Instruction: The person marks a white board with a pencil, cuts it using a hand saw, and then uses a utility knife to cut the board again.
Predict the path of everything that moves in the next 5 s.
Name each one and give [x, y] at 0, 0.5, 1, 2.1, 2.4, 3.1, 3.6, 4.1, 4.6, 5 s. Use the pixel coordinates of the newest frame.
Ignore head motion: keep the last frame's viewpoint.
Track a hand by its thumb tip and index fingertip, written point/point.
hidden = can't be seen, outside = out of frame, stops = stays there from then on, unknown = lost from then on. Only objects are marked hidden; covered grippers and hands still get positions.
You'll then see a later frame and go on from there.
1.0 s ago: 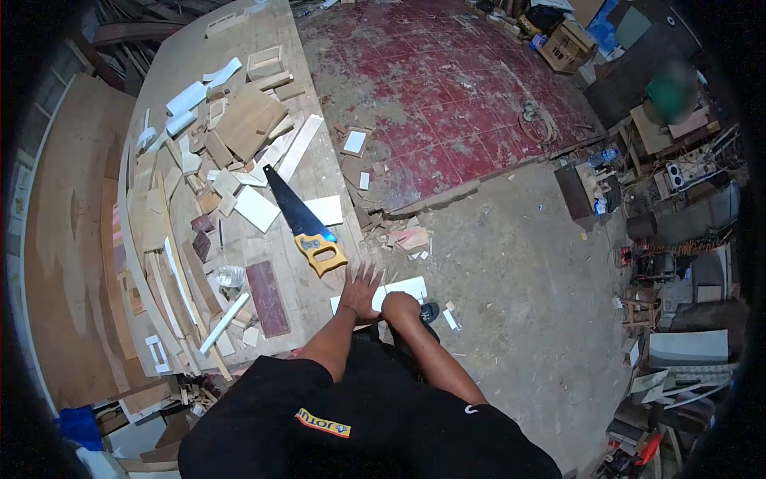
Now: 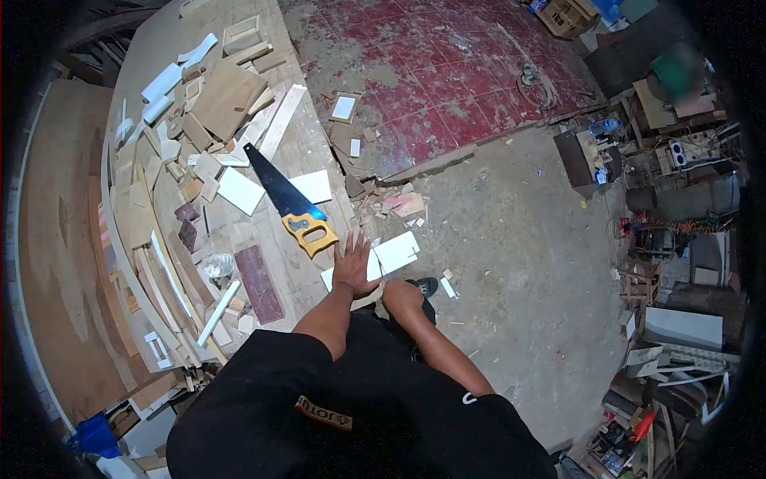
right hand: [388, 288]/[393, 291] [389, 284]/[392, 286] [387, 285]/[388, 286] [377, 275]/[378, 271] [381, 280]/[383, 276] [378, 282]/[383, 275] [376, 278]/[383, 272] [380, 288]/[388, 280] [379, 297]/[391, 282] [385, 284]/[390, 279]

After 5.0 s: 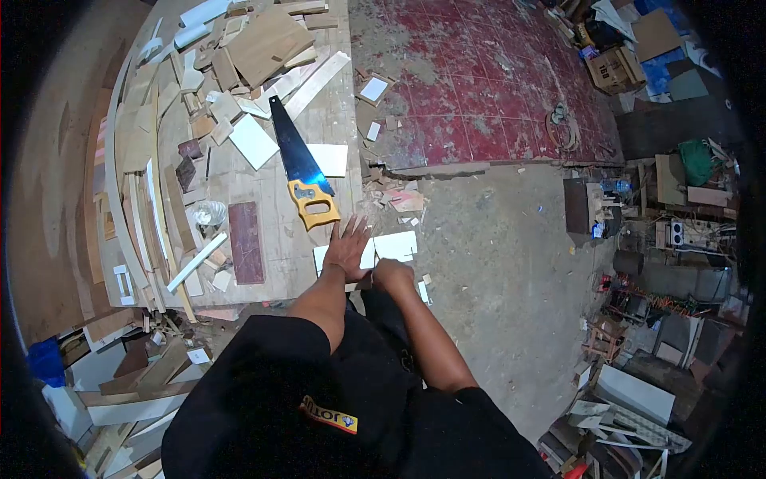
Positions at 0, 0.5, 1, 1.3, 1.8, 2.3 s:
right hand: [376, 277]/[382, 272] [374, 264]/[379, 262] [373, 264]/[377, 267] [381, 286]/[382, 291] [355, 299]/[379, 283] [353, 296]/[378, 277]

